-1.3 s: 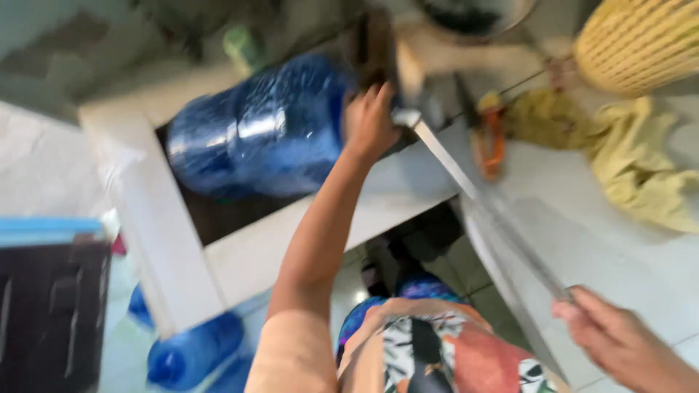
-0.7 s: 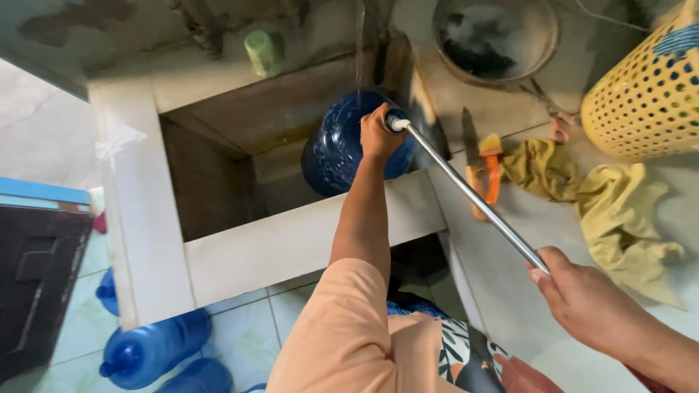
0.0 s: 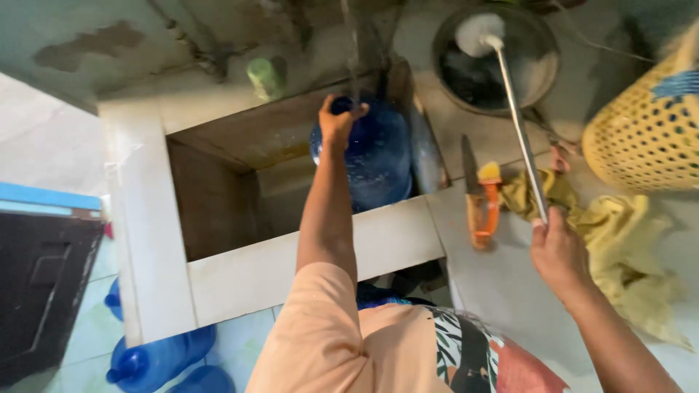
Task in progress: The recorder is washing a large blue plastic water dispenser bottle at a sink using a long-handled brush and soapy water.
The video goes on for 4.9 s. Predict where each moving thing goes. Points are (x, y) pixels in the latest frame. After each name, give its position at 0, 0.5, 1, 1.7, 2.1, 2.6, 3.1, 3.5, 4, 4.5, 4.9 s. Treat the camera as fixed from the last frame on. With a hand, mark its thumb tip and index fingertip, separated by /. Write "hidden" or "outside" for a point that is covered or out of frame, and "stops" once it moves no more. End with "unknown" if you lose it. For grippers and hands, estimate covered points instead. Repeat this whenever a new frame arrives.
large blue plastic water bottle: (366, 153) (333, 152) (345, 144) (362, 139) (339, 139) (322, 146) (314, 149) (323, 152) (359, 156) stops
left hand: (365, 106)/(349, 98) (325, 118)/(311, 117) (362, 122)/(352, 112) (346, 137)/(338, 118) (342, 116)/(325, 107) (306, 121)/(288, 123) (297, 123)/(277, 127) (287, 130)/(272, 128) (373, 138)/(356, 128) stops
right hand: (537, 223)/(550, 206) (352, 145)/(353, 125) (366, 124)/(366, 113) (379, 101)/(374, 112) (355, 121)/(357, 119) (343, 125)/(345, 113) (337, 138)/(347, 120) (338, 121)/(344, 123) (412, 150)/(406, 159) (412, 141)/(413, 150) (412, 139)/(408, 146)

